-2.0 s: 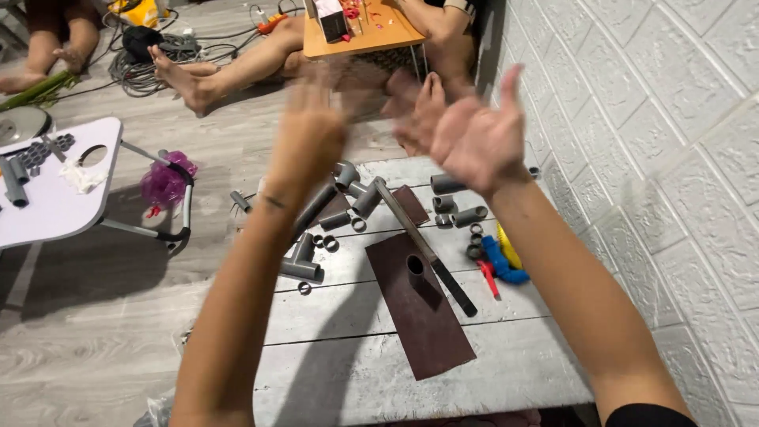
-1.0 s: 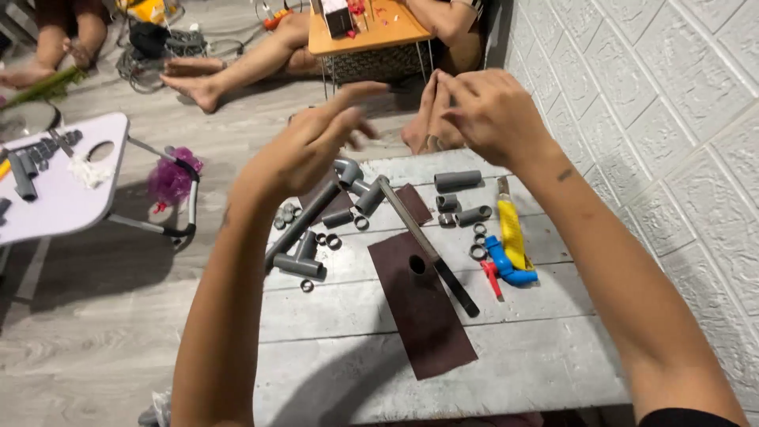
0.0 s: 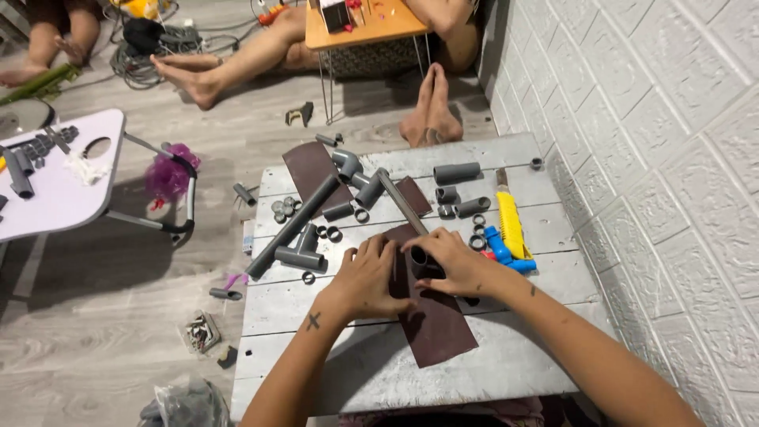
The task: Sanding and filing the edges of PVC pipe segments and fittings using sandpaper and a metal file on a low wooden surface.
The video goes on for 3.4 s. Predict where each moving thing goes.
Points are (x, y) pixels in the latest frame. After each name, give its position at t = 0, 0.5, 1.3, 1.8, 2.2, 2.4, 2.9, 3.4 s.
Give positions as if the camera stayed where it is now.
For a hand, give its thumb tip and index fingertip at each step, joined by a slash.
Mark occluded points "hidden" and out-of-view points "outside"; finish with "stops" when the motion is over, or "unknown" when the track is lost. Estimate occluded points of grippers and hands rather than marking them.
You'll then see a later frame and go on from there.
left hand: (419, 311)/(396, 246) (417, 324)/(395, 247) stops
right hand: (417, 289)/(406, 247) (422, 285)/(414, 265) (419, 278)/(414, 256) (422, 285)/(415, 260) (422, 286)/(412, 257) (422, 279)/(410, 251) (419, 287)/(412, 263) (420, 278)/(410, 251)

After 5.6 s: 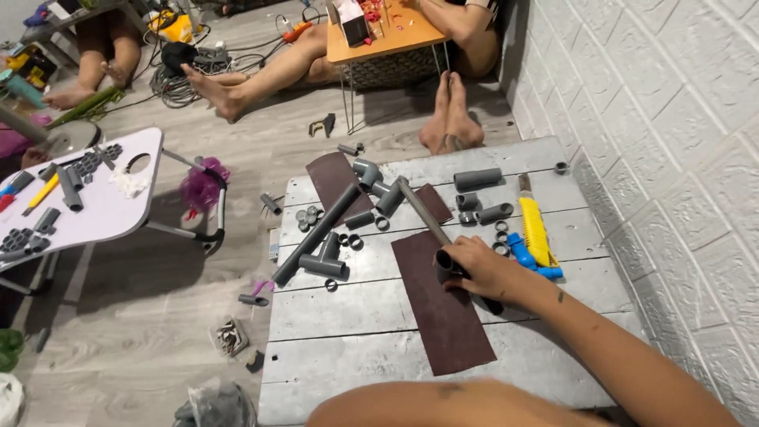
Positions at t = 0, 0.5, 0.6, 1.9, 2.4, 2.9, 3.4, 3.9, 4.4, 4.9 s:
left hand: outside (438, 319)/(411, 252) (444, 333)/(416, 255) (403, 260)/(402, 252) (427, 315)/(412, 258) (430, 321)/(413, 257) stops
right hand: (443, 291)/(438, 259) (444, 287)/(435, 258) (447, 286)/(436, 258) (447, 291)/(439, 266) (441, 289)/(439, 266) (450, 291)/(435, 267) (449, 290)/(435, 265) (441, 295)/(441, 276) (438, 282)/(438, 268) (437, 295)/(438, 279)

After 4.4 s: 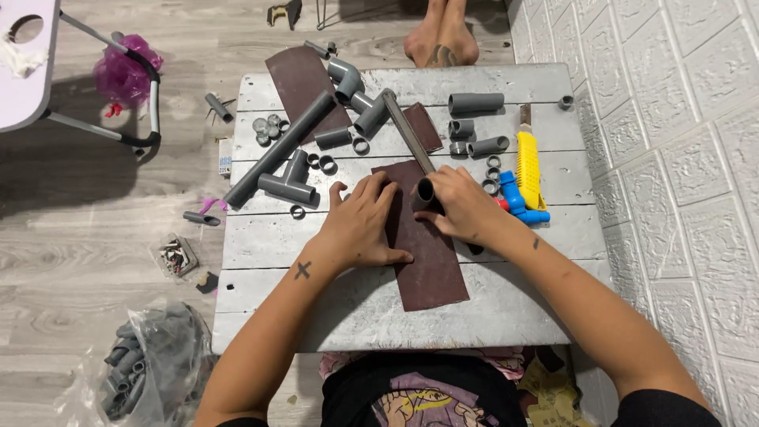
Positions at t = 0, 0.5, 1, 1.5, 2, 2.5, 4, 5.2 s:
short gray PVC pipe segment: (425, 196) (429, 214) (418, 197) (414, 192) (427, 184) (429, 205) (405, 178) (411, 170)
small folded brown sandpaper piece: (421, 128) (421, 128) (421, 128) (421, 128) (421, 128) (421, 128) hidden (462, 186)
left hand: (407, 262)/(394, 188) (409, 262)/(394, 188) (410, 263)/(394, 186) (410, 263)/(389, 185) (405, 268)/(386, 190) (431, 227)/(444, 185) (409, 193)/(412, 158) (417, 186)/(425, 156)
right hand: (421, 218)/(423, 203) (419, 232)/(421, 215) (410, 218)/(416, 203) (410, 214)/(414, 200) (412, 206)/(414, 184) (454, 205)/(415, 164) (454, 189)/(458, 177) (449, 176)/(441, 166)

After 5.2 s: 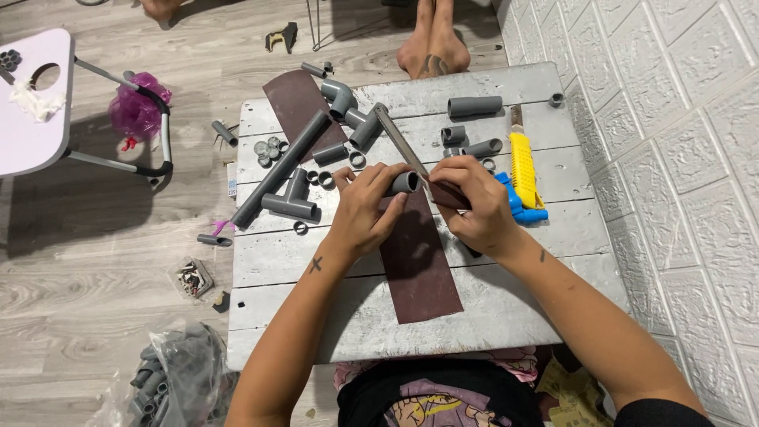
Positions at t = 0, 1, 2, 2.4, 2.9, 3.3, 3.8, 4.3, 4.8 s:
short gray PVC pipe segment: (401, 184) (404, 181) (384, 177) (373, 167) (372, 160) (402, 183) (408, 188) (411, 189) (394, 180)
small folded brown sandpaper piece: (448, 196) (428, 161) (419, 169) (440, 164) stops
left hand: (407, 199)/(413, 169) (416, 191)/(411, 165) (394, 178)/(390, 161) (380, 169)/(382, 163) (370, 161)/(389, 165) (410, 182)/(415, 178) (419, 196)/(414, 176) (424, 193)/(425, 181) (403, 177)/(410, 179)
right hand: (438, 187)/(428, 178) (444, 172)/(427, 149) (447, 185)/(419, 147) (454, 153)/(448, 147) (446, 177)/(443, 112) (428, 180)/(415, 173) (429, 192)/(422, 188) (431, 182)/(430, 185) (543, 112)/(530, 126)

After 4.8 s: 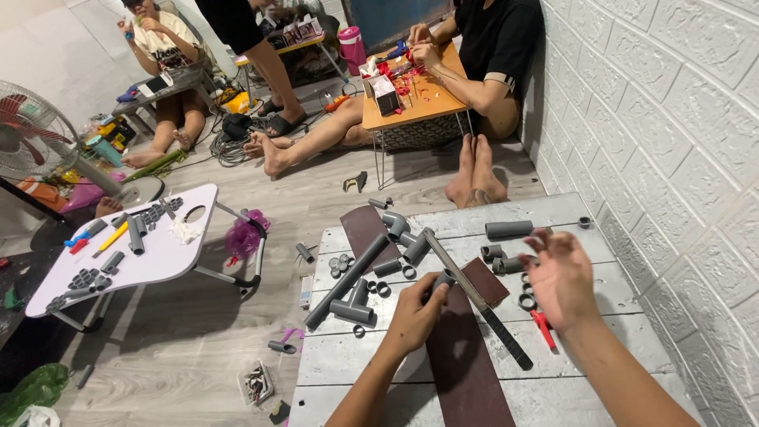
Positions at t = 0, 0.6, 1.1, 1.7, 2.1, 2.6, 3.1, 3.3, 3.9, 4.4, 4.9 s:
short gray PVC pipe segment: (438, 286) (448, 298) (465, 311) (467, 337) (472, 326) (469, 345) (455, 351) (459, 322) (459, 347) (449, 339) (447, 324)
left hand: (445, 283)/(452, 287) (453, 305)/(446, 292) (411, 293)/(406, 308) (456, 398)/(429, 306) (456, 400)/(429, 306) (457, 400)/(431, 306) (456, 399)/(429, 306) (451, 398)/(427, 304) stops
right hand: (557, 232)/(550, 244) (460, 306)/(452, 280) (461, 331)/(455, 310) (463, 358)/(452, 331) (463, 352)/(456, 325) (458, 364)/(453, 338) (453, 364)/(450, 344) (453, 343)/(455, 325) (453, 366)/(446, 339) (450, 359)/(447, 336) (452, 350)/(449, 323)

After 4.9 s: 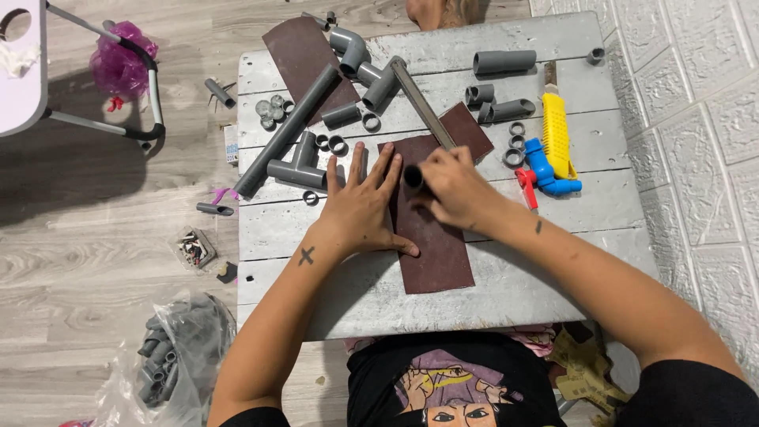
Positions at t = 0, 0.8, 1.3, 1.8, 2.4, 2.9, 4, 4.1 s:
short gray PVC pipe segment: (414, 180) (424, 183) (424, 187) (425, 179) (433, 192) (430, 194) (430, 172) (437, 184)
right hand: (418, 208)/(417, 180) (419, 203)/(410, 151) (421, 201)/(412, 167) (422, 199)/(424, 171) (429, 207)/(433, 198) (427, 213)/(435, 203) (431, 192)/(436, 180) (436, 204)/(444, 192)

